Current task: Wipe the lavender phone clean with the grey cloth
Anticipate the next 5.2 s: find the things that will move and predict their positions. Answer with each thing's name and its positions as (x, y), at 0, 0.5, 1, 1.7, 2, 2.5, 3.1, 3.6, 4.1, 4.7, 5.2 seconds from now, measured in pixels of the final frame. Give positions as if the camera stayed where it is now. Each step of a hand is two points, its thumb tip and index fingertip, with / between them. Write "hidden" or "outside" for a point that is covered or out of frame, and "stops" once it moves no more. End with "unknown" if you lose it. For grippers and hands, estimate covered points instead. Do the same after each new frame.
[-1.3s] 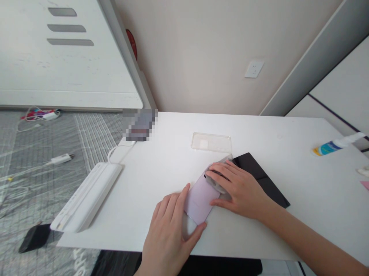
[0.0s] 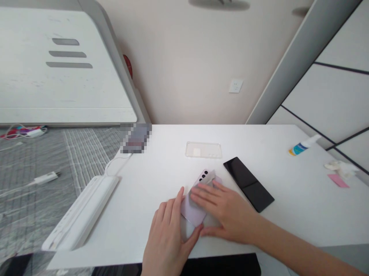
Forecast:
lavender phone: (201, 198) (198, 199) (199, 200) (199, 198) (200, 197) (200, 198) (199, 202) (196, 209) (193, 207) stops
grey cloth: (202, 191) (210, 189) (205, 183) (214, 177) (219, 178) (208, 196) (212, 179) (195, 211) (201, 194) (192, 205) (199, 203)
left hand: (197, 221)/(185, 189) (193, 219)/(184, 191) (197, 223)/(184, 191) (197, 224)/(183, 190) (197, 223)/(185, 191) (195, 221)/(185, 192) (185, 225)/(185, 199) (182, 226)/(190, 222) (185, 224)/(191, 211) (184, 223)/(190, 221) (184, 222)/(190, 215)
right hand: (200, 238)/(190, 196) (210, 223)/(198, 199) (200, 235)/(190, 196) (205, 225)/(200, 186) (210, 232)/(203, 190) (207, 254)/(196, 198) (206, 208)/(201, 178) (197, 254)/(183, 222) (202, 233)/(190, 204) (192, 261)/(183, 209) (197, 236)/(188, 198)

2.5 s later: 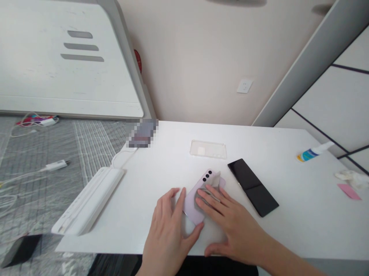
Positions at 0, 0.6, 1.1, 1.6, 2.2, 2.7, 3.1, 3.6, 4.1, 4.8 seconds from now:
lavender phone: (202, 197) (201, 201) (197, 207) (194, 205) (194, 204) (194, 204) (196, 201) (194, 205) (196, 204) (196, 202)
grey cloth: (210, 195) (215, 180) (197, 209) (204, 193) (194, 204) (201, 202) (208, 191) (204, 194) (190, 212) (186, 215)
left hand: (196, 220)/(187, 190) (186, 223)/(187, 197) (183, 224)/(191, 220) (186, 222)/(193, 210) (185, 221)/(191, 219) (185, 220)/(191, 214) (187, 219)/(191, 208) (188, 219)/(192, 209) (186, 220)/(190, 222) (185, 221)/(188, 228)
right hand: (206, 253)/(198, 197) (207, 208)/(205, 177) (197, 253)/(184, 220) (203, 233)/(193, 202) (192, 259)/(185, 207) (198, 235)/(191, 197) (200, 223)/(196, 189) (195, 236)/(191, 196) (198, 240)/(185, 208) (195, 246)/(179, 217)

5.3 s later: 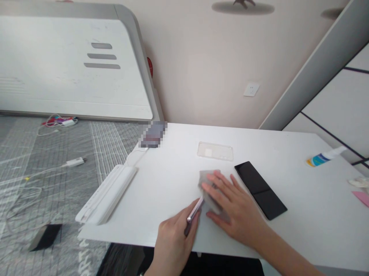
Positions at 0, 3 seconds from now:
grey cloth: (212, 190) (211, 212)
left hand: (195, 217)/(200, 207) (204, 220)/(212, 230)
right hand: (209, 214)/(199, 191) (205, 241)/(201, 233)

